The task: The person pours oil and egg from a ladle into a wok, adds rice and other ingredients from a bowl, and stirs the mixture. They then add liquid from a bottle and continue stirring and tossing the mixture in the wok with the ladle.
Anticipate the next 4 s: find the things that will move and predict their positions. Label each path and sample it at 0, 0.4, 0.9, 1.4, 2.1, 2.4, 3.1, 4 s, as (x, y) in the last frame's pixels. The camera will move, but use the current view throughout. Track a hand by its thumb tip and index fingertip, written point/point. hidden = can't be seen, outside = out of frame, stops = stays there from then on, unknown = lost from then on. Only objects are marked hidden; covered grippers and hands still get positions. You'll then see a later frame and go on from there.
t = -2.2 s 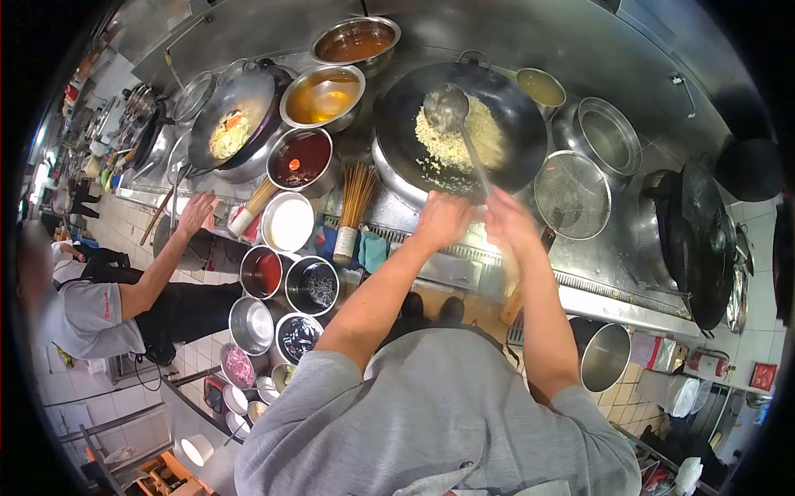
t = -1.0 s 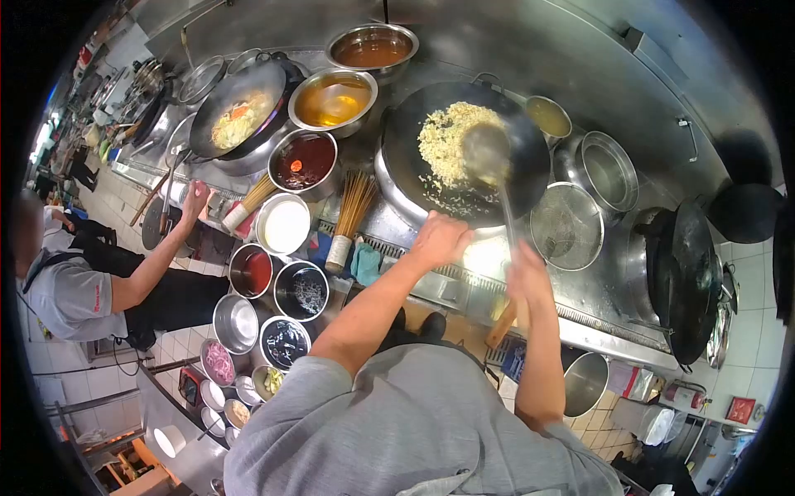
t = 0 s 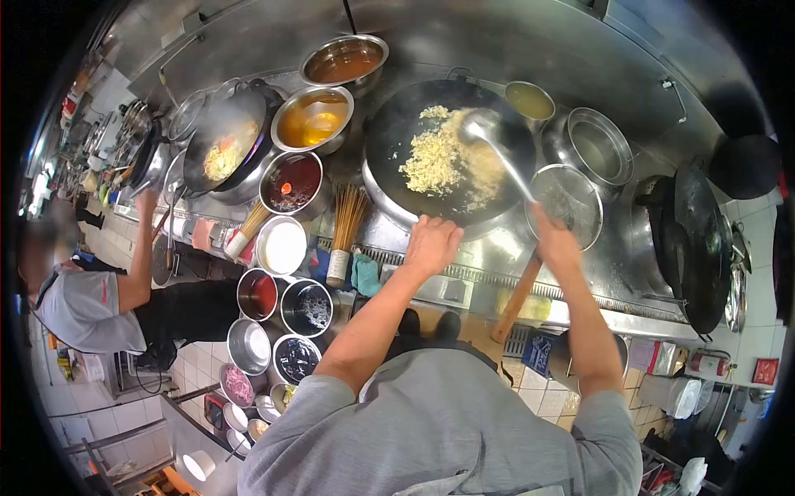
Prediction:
black wok: (451, 151) (451, 158) (451, 195) (455, 184) (449, 164) (450, 157) stops
long metal ladle: (512, 171) (501, 269) (504, 230) (502, 234) (521, 217) (465, 220) (469, 232) (529, 208)
left hand: (460, 231)/(451, 234) (468, 245)/(450, 255) (459, 314)/(443, 324) (463, 306)/(443, 315) (461, 238)/(444, 246) (430, 283)/(420, 260) (397, 342)/(394, 337) (409, 334)/(405, 328)
right hand: (547, 238)/(537, 207) (531, 341)/(535, 305) (524, 301)/(530, 265) (526, 310)/(530, 271) (521, 262)/(530, 240) (477, 273)/(483, 248) (497, 289)/(499, 259) (573, 268)/(565, 242)

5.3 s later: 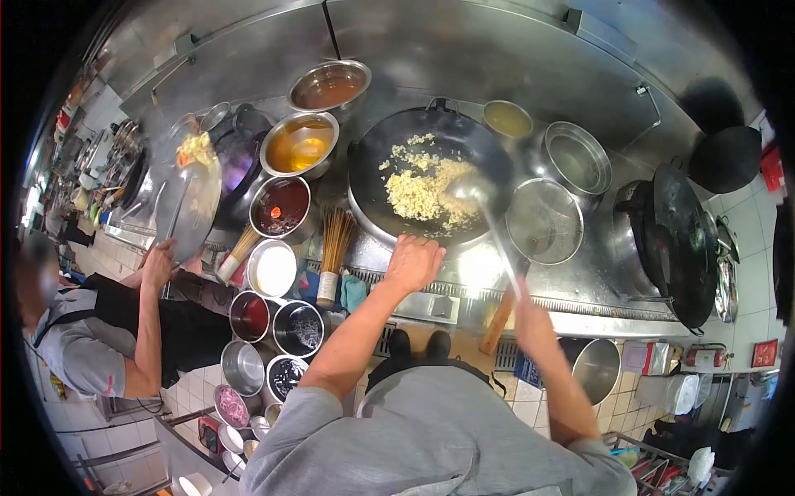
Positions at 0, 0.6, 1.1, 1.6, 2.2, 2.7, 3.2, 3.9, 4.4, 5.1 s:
black wok: (431, 175) (429, 198) (432, 195) (432, 173) stops
long metal ladle: (499, 242) (463, 218) (471, 216) (465, 228) (450, 233) (466, 229) (492, 195) (521, 215) (459, 251) (458, 254)
left hand: (443, 251)/(431, 255) (442, 300)/(432, 306) (448, 297)/(437, 302) (445, 255)/(439, 253) (382, 352)/(377, 345) (376, 360)/(372, 360) (370, 357)/(365, 352) (370, 368)/(365, 369) (371, 374)/(368, 374) (367, 382)/(362, 385)
right hand: (516, 307)/(524, 277) (482, 274)/(486, 248) (491, 277)/(496, 251) (469, 260)/(475, 241) (480, 278)/(472, 263) (477, 272)/(483, 251) (497, 219)/(503, 196) (565, 264)/(553, 240) (483, 311)/(484, 287) (483, 322)/(485, 297)

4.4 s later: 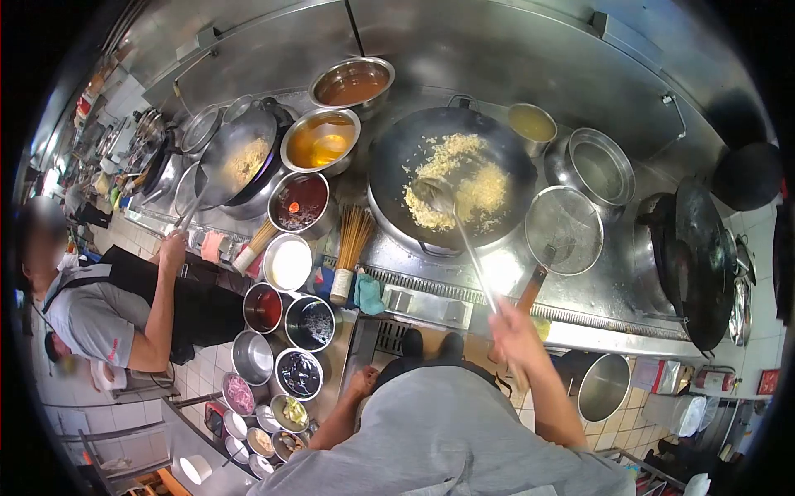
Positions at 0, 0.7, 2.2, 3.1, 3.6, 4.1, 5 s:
black wok: (452, 177) (452, 177) (452, 177) (452, 177) (452, 176) (450, 202) (451, 177)
long metal ladle: (473, 258) (472, 261) (497, 259) (525, 217) (496, 275) (491, 220) (496, 225)
left hand: (379, 373)/(376, 373) (374, 380)/(369, 382) (373, 387)/(372, 392) (451, 258)/(444, 246) (464, 254)/(454, 259) (452, 310)/(446, 312) (462, 261)/(453, 262)
right hand: (493, 320)/(496, 295) (493, 332)/(497, 305) (547, 315)/(536, 290) (574, 267)/(559, 241) (507, 354)/(518, 322) (507, 291)/(513, 259) (497, 269)/(501, 254)

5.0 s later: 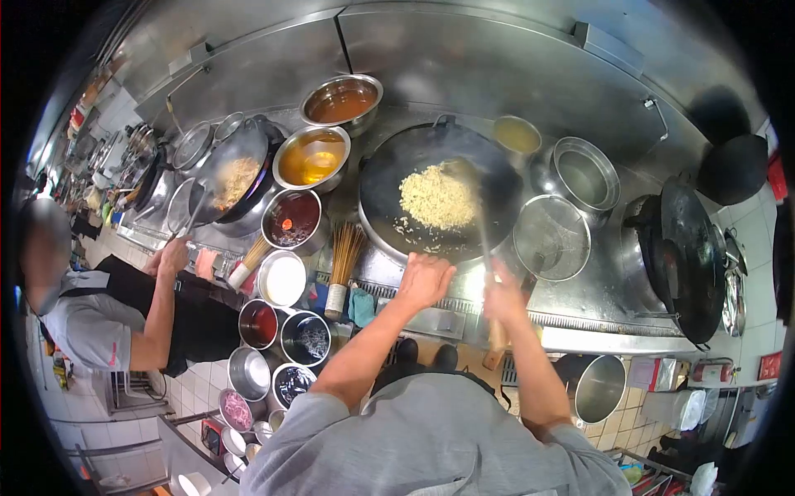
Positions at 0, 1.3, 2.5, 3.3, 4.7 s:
long metal ladle: (484, 236) (503, 211) (476, 212) (484, 288) (443, 254)
teal cloth: (361, 308) (362, 305) (404, 299) (423, 277) (423, 264)
left hand: (453, 272)/(444, 273) (374, 311)/(351, 302) (394, 279)/(413, 288) (426, 264)/(430, 265) (429, 254)/(430, 256)
right hand: (487, 277)/(491, 264) (505, 249)/(513, 226) (504, 258)/(503, 233) (519, 345)/(520, 317) (473, 309)/(474, 281)

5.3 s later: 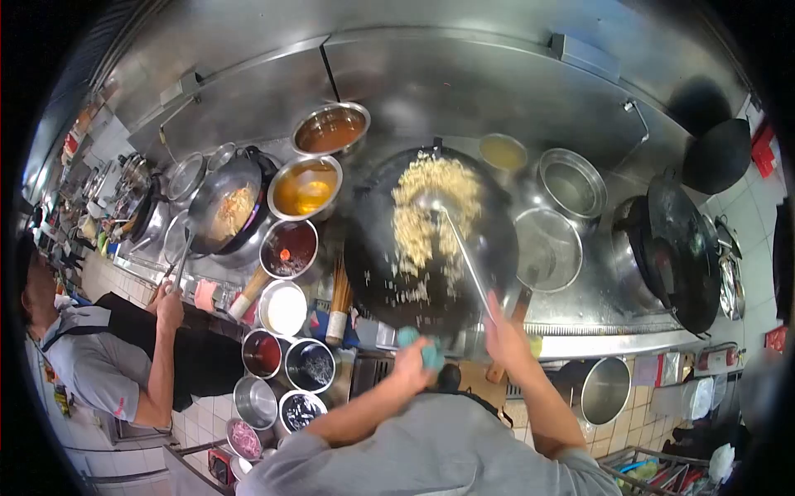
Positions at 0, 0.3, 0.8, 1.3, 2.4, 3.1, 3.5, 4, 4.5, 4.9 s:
black wok: (430, 242) (434, 215) (428, 216) (428, 215) (428, 215) (428, 215) (428, 215) (428, 215) (433, 215) (434, 225)
long metal ladle: (465, 254) (468, 278) (485, 251) (465, 254) (446, 232) (470, 240) (475, 226) (490, 275) (475, 288) (473, 254)
teal cloth: (422, 348) (426, 292) (426, 291) (392, 358) (394, 356) (391, 355) (391, 348) (411, 314) (426, 289) (425, 313)
left hand: (429, 334)/(429, 329) (434, 289)/(433, 290) (432, 277)/(434, 278) (394, 343)/(399, 345) (399, 347)/(400, 343) (396, 347)/(395, 343) (382, 332)/(398, 338) (396, 296)/(421, 305) (432, 277)/(434, 278) (429, 306)/(430, 305)
right hand: (487, 323)/(495, 294) (490, 335)/(493, 309) (484, 289)/(490, 273) (472, 290)/(481, 269) (457, 268)/(459, 250) (483, 282)/(486, 257) (485, 263)/(489, 242) (533, 319)/(528, 296) (510, 353)/(510, 330) (502, 310)/(502, 288)

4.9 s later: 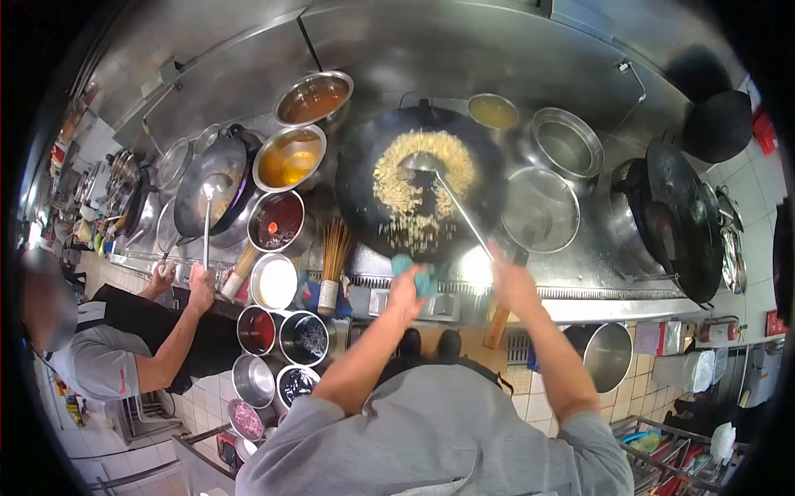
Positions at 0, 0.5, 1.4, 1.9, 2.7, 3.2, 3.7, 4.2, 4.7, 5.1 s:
black wok: (422, 186) (423, 186) (422, 176) (422, 176) (422, 176) (420, 177) (421, 180) (422, 178) (419, 184) (421, 208)
long metal ladle: (462, 213) (460, 216) (459, 233) (483, 225) (539, 126) (587, 183) (579, 124) (535, 206) (442, 277) (446, 218)
teal cloth: (416, 277) (419, 277) (387, 320) (398, 319) (430, 315) (414, 254) (413, 253) (414, 251) (398, 272) (403, 311)
left hand: (420, 269)/(421, 269) (423, 269)/(423, 268) (383, 304)/(393, 308) (402, 305)/(407, 307) (412, 299)/(426, 298) (402, 229)/(418, 238) (415, 238)/(416, 243) (419, 240)/(419, 240) (402, 258)/(404, 258) (406, 298)/(408, 297)
right hand: (495, 272)/(495, 248) (499, 277)/(498, 253) (510, 275)/(502, 254) (541, 268)/(532, 244) (540, 130)/(533, 133) (587, 205)/(591, 197) (576, 148)/(581, 142) (577, 250)/(571, 227) (477, 342)/(476, 302) (465, 281)/(471, 251)

